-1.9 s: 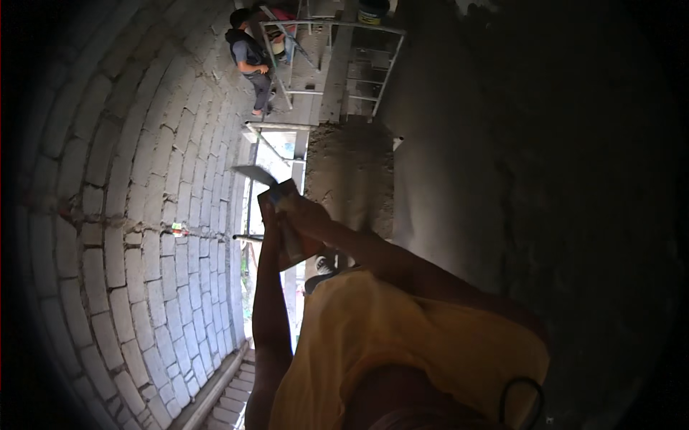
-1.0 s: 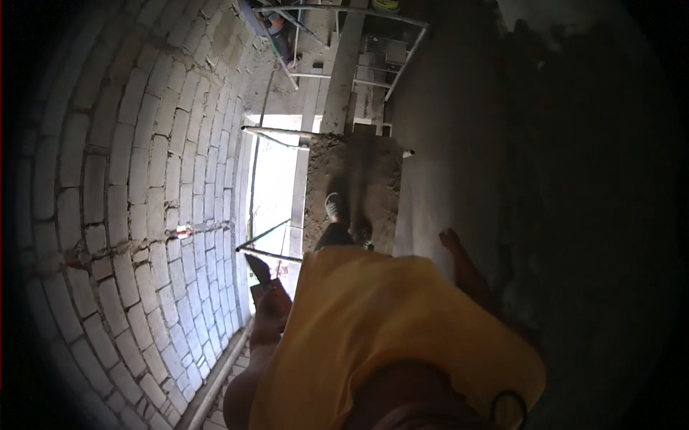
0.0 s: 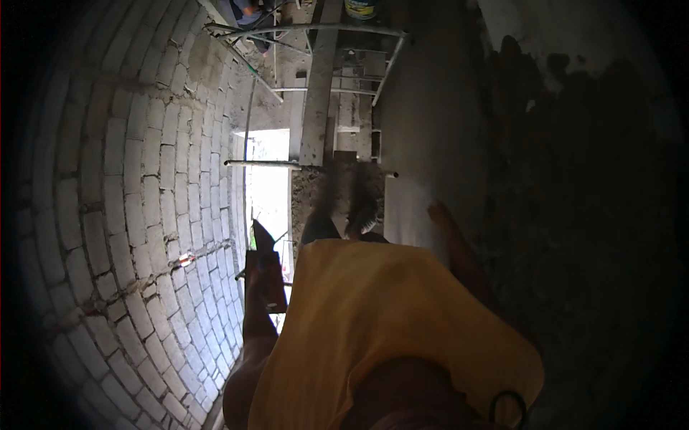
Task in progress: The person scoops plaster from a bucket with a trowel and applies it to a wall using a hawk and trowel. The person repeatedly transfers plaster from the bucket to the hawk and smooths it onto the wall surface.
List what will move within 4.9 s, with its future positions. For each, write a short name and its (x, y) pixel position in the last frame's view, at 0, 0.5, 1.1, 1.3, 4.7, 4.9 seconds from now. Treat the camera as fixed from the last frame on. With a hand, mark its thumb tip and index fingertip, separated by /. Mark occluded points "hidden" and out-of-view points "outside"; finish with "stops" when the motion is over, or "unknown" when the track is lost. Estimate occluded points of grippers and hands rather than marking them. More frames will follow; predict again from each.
pointed steel trowel with wooden handle: (265, 247) (263, 229) (253, 203) (258, 208) outside outside
orange wooden plastering float: (266, 282) (255, 262) (244, 238) (247, 237) outside outside
left hand: (267, 261)/(267, 264) (262, 248)/(261, 249) (254, 220)/(251, 219) (260, 217)/(257, 214) outside outside
right hand: (432, 207)/(433, 207) (426, 216)/(430, 217) (422, 203)/(423, 207) (426, 189)/(425, 193) unknown

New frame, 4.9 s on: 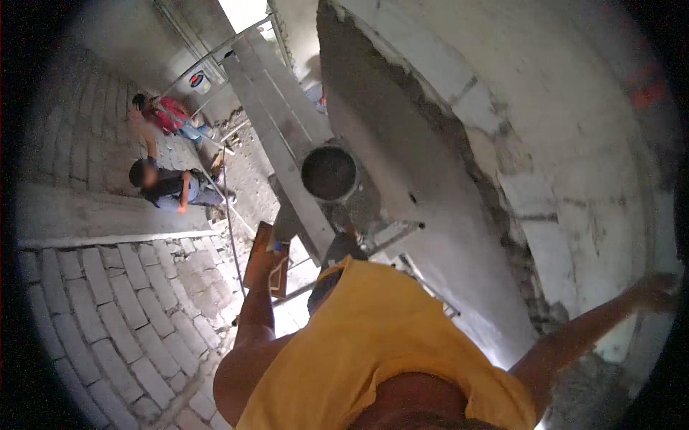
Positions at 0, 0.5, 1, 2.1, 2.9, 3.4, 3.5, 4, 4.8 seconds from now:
pointed steel trowel with wooden handle: (282, 234) (316, 200) (340, 185) (345, 198) (346, 200) (343, 195) (343, 202) (338, 211) (345, 209)
orange wooden plastering float: (267, 261) (289, 201) (308, 174) (301, 204) (296, 184) stops
left hand: (285, 252)/(271, 236) (313, 199)/(308, 200) (326, 174)/(319, 173) (313, 217)/(303, 214) (339, 189)/(339, 195) (340, 192)/(339, 194) (340, 196)/(340, 198) stops
right hand: (645, 214)/(663, 212) (396, 153)/(400, 141) (332, 191)/(336, 195) (330, 183)/(333, 185) (333, 178)/(335, 180) (332, 183)/(332, 180) (331, 187)/(330, 186) (329, 180)/(328, 181) (332, 176)/(332, 179)

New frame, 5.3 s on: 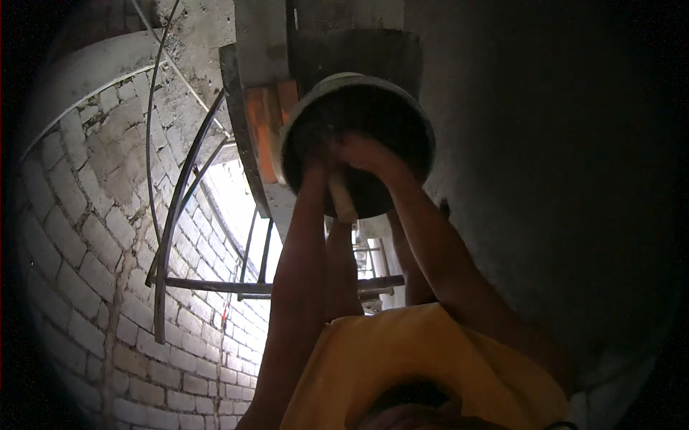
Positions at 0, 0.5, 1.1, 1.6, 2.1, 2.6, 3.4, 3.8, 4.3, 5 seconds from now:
pointed steel trowel with wooden handle: (335, 172) (343, 163) (345, 155) (348, 158) (344, 168) (343, 162) (338, 169) (338, 177) (330, 185) (343, 173)
left hand: (335, 141)/(332, 141) (332, 142)/(339, 144) (333, 128)/(338, 129) (340, 133)/(341, 129) (342, 136)/(344, 136) (338, 124)/(337, 125) (336, 145)/(349, 149) (341, 146)/(339, 148) (333, 150)/(324, 146) (334, 147)/(325, 142)
right hand: (335, 143)/(333, 144) (357, 121)/(351, 125) (377, 116)/(375, 113) (355, 120)/(351, 121) (356, 125)/(352, 126) (357, 122)/(356, 118) (345, 137)/(342, 133) (347, 125)/(345, 125) (344, 128)/(342, 128) (354, 124)/(353, 124)

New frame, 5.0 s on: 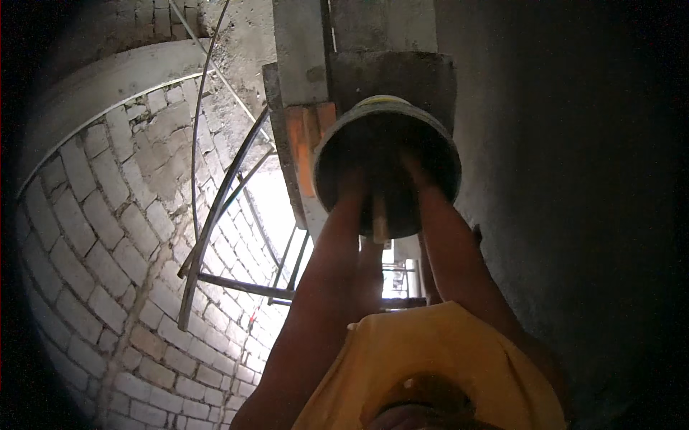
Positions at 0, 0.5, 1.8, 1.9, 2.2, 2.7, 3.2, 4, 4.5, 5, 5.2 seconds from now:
pointed steel trowel with wooden handle: (379, 193) (377, 195) (376, 194) (373, 189) (364, 191) hidden hidden hidden (375, 190) (376, 180) (386, 196)
left hand: (370, 168)/(362, 163) (371, 167)/(363, 159) (377, 176)/(368, 168) (374, 173)/(366, 167) (370, 171)/(362, 167) (370, 156)/(366, 155) (393, 175)/(400, 172) (367, 150)/(363, 145) (374, 145)/(379, 143) (373, 149)/(371, 147) (377, 160)/(369, 155)
right hand: (391, 147)/(391, 146) (393, 145)/(395, 144) (393, 150)/(395, 149) (394, 148)/(396, 147) (387, 156)/(389, 157) (387, 152)/(371, 157) (352, 133)/(347, 138) (365, 173)/(352, 185) (396, 144)/(396, 143) (379, 154)/(381, 149) (379, 163)/(380, 159)

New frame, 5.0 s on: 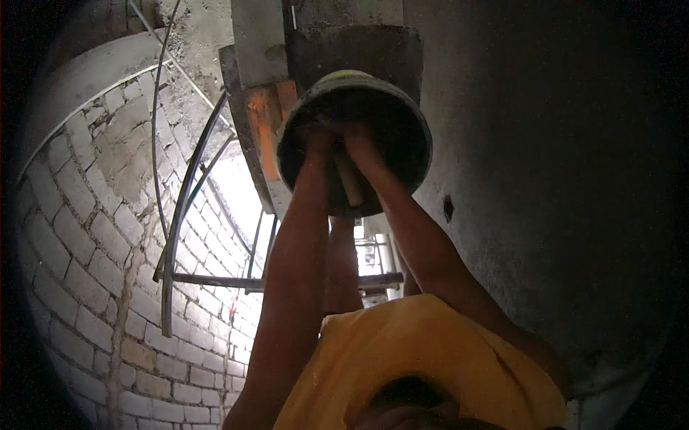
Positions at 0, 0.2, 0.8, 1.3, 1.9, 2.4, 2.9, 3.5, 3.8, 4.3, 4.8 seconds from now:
pointed steel trowel with wooden handle: (340, 157) (351, 172) (363, 174) (371, 173) (369, 175) (359, 170) (364, 164) (344, 170) (348, 154) (351, 146) (353, 151)
left hand: (335, 125)/(333, 123) (340, 136)/(332, 131) (346, 120)/(334, 113) (363, 133)/(353, 118) (373, 155)/(371, 127) (377, 151)/(369, 126) (351, 130)/(338, 115) (345, 136)/(337, 123) (356, 174)/(340, 158) (355, 172)/(350, 163) (346, 154)/(357, 159)
right hand: (342, 130)/(344, 125) (342, 139)/(343, 134) (370, 196)/(373, 178) (373, 186)/(381, 168) (377, 191)/(384, 170) (374, 183)/(378, 160) (354, 158)/(355, 149) (360, 122)/(365, 117) (360, 153)/(357, 149) (353, 150)/(355, 152) (360, 160)/(354, 154)

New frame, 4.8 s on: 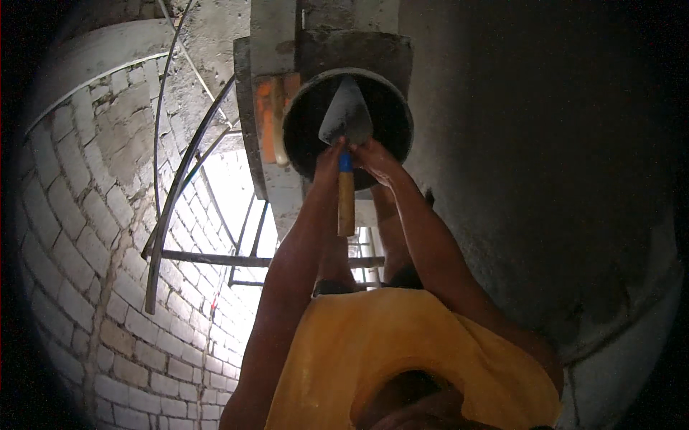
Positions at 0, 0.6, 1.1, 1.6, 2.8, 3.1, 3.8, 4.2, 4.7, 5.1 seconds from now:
pointed steel trowel with wooden handle: (346, 137) (357, 161) (342, 157) (350, 175) (363, 162) (377, 156) (373, 141) (385, 142) (334, 176) hidden
orange wooden plastering float: (277, 118) (277, 118) (277, 118) (277, 118) (277, 118) (277, 118) (277, 118) (283, 117) (139, 226) hidden
left hand: (339, 139)/(349, 145) (339, 139)/(343, 147) (327, 131)/(332, 131) (352, 138)/(350, 131) (359, 127)/(361, 127) (351, 148)/(349, 133) (281, 141)/(270, 133) (294, 129)/(280, 125) (182, 211)/(169, 202) unknown
right hand: (351, 143)/(346, 139) (345, 140)/(347, 142) (355, 119)/(355, 119) (325, 119)/(324, 121) (359, 163)/(358, 145) (375, 157)/(376, 149) (380, 178)/(386, 173) (393, 170)/(398, 165) (362, 230)/(378, 194) outside

